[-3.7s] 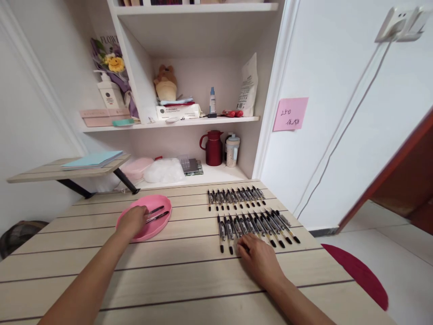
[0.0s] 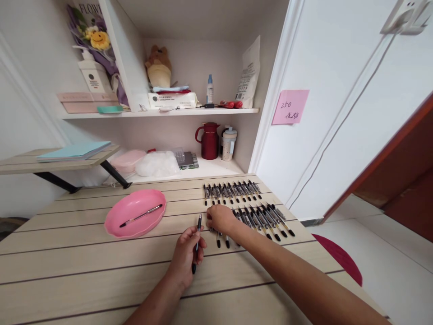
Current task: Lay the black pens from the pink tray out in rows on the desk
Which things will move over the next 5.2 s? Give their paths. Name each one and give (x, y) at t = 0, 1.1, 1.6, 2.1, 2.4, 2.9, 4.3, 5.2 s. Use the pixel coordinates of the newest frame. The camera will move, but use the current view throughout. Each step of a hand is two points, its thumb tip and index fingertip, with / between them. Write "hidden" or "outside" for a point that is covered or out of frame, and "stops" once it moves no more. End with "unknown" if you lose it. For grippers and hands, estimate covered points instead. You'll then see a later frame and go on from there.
left hand: (203, 232)/(204, 230) (206, 234)/(206, 234) (207, 235)/(208, 239) (207, 234)/(209, 238) (207, 235)/(209, 238) (207, 235)/(209, 237) (201, 232)/(205, 233) (201, 232)/(205, 231)
right hand: (211, 223)/(210, 220) (211, 210)/(213, 220) (207, 214)/(208, 220) (206, 215)/(209, 221) (205, 215)/(209, 223) (206, 212)/(206, 216) (218, 234)/(215, 240) (223, 230)/(220, 233)

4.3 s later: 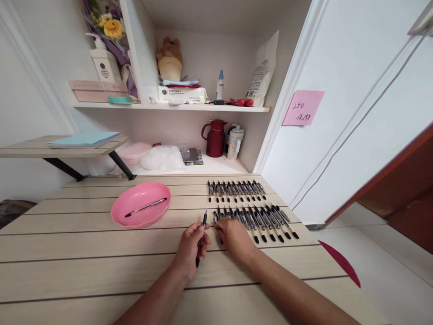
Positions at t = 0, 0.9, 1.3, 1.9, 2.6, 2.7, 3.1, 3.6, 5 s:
black pen: (201, 239) (202, 239) (201, 234) (209, 221) stops
black pen: (146, 207) (146, 207) (146, 207) (146, 207) (146, 207) (146, 207) (151, 205) (204, 237) (223, 259)
clear pen cap with black clip: hidden hidden hidden hidden hidden hidden hidden (214, 215) (234, 228)
left hand: (206, 227)/(209, 228) (206, 227)/(210, 226) (208, 226)/(208, 226) (211, 214)/(210, 211) (204, 208)/(204, 206) (193, 201)/(193, 198) (150, 207)/(151, 208) (209, 229)/(203, 229) (224, 248)/(230, 257)
right hand: (222, 230)/(218, 235) (227, 226)/(224, 230) (230, 233)/(228, 238) (232, 247)/(228, 253) (233, 248)/(229, 254) (233, 249)/(229, 254) (230, 250)/(226, 255) (227, 234)/(222, 232) (233, 231)/(224, 226)

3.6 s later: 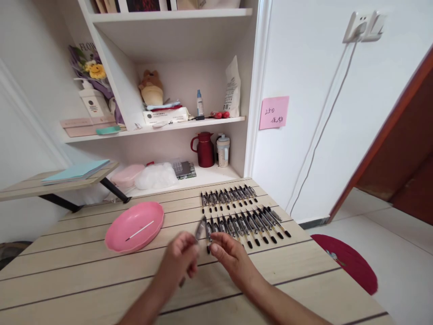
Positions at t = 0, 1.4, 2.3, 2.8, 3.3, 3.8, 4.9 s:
black pen: (192, 252) (211, 271) (189, 250) (181, 244) (181, 243) stops
clear pen cap with black clip: (201, 227) (221, 238) (219, 214) (199, 200) hidden hidden hidden
left hand: (196, 243)/(192, 244) (214, 260)/(222, 268) (192, 232)/(195, 227) (184, 229)/(188, 222) (184, 227)/(190, 222) (185, 227)/(190, 221) (184, 225)/(187, 225)
right hand: (213, 245)/(211, 244) (219, 241)/(213, 237) (215, 212)/(217, 206) (196, 196)/(197, 195) (191, 196)/(194, 193) (196, 197)/(197, 194) (188, 197)/(187, 207)

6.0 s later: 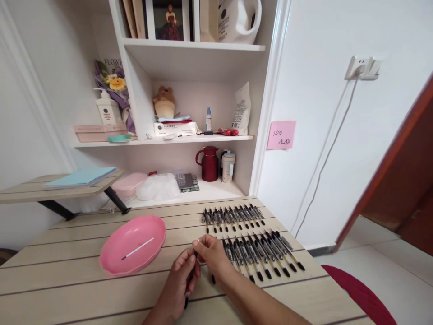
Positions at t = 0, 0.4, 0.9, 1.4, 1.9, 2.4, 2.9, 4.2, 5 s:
black pen: (190, 276) (189, 276) (188, 276) (186, 272) (184, 271) (185, 272) (184, 269) (198, 222) (201, 221)
left hand: (198, 256)/(200, 261) (195, 254)/(197, 260) (194, 255)/(196, 258) (191, 253)/(194, 254) (189, 251)/(193, 252) (191, 251)/(194, 253) (189, 250)/(191, 250) (199, 212)/(195, 211) (199, 214)/(195, 212)
right hand: (195, 240)/(199, 248) (195, 238)/(198, 248) (197, 237)/(193, 243) (205, 222)/(205, 224) (208, 227)/(206, 229) (205, 225)/(206, 226) (213, 232)/(214, 234) unknown

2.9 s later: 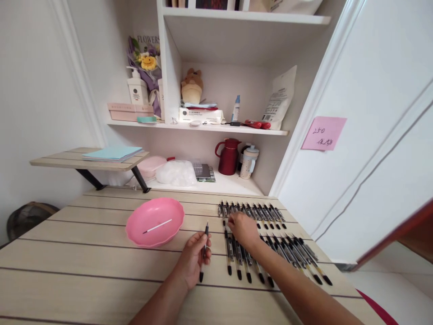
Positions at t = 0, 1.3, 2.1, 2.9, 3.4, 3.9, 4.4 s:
black pen: (204, 253) (214, 211) (217, 211) stops
left hand: (209, 236)/(210, 236) (215, 202)/(211, 200) (215, 204)/(212, 201) (219, 207)/(215, 206) (219, 207)/(215, 206) (214, 209)/(213, 211) (209, 299)/(211, 306)

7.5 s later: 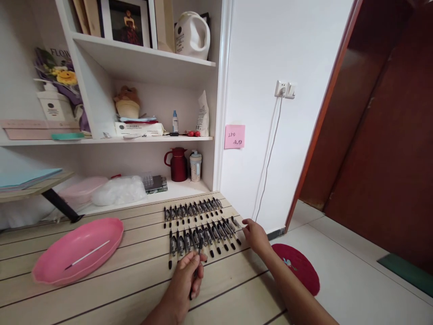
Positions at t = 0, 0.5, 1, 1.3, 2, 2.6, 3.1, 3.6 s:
black pen: (196, 265) (200, 263) (199, 264) (201, 260) (191, 249) stops
left hand: (202, 256)/(205, 258) (205, 262)/(209, 257) (205, 261)/(209, 257) (204, 259)/(208, 257) (193, 249)/(198, 245) (195, 251)/(199, 244) stops
right hand: (244, 230)/(241, 226) (214, 231)/(214, 228) (212, 231)/(213, 226) (208, 236)/(208, 228) (198, 226)/(194, 230) (198, 232)/(195, 231) (197, 236)/(201, 238) (199, 235)/(198, 235)

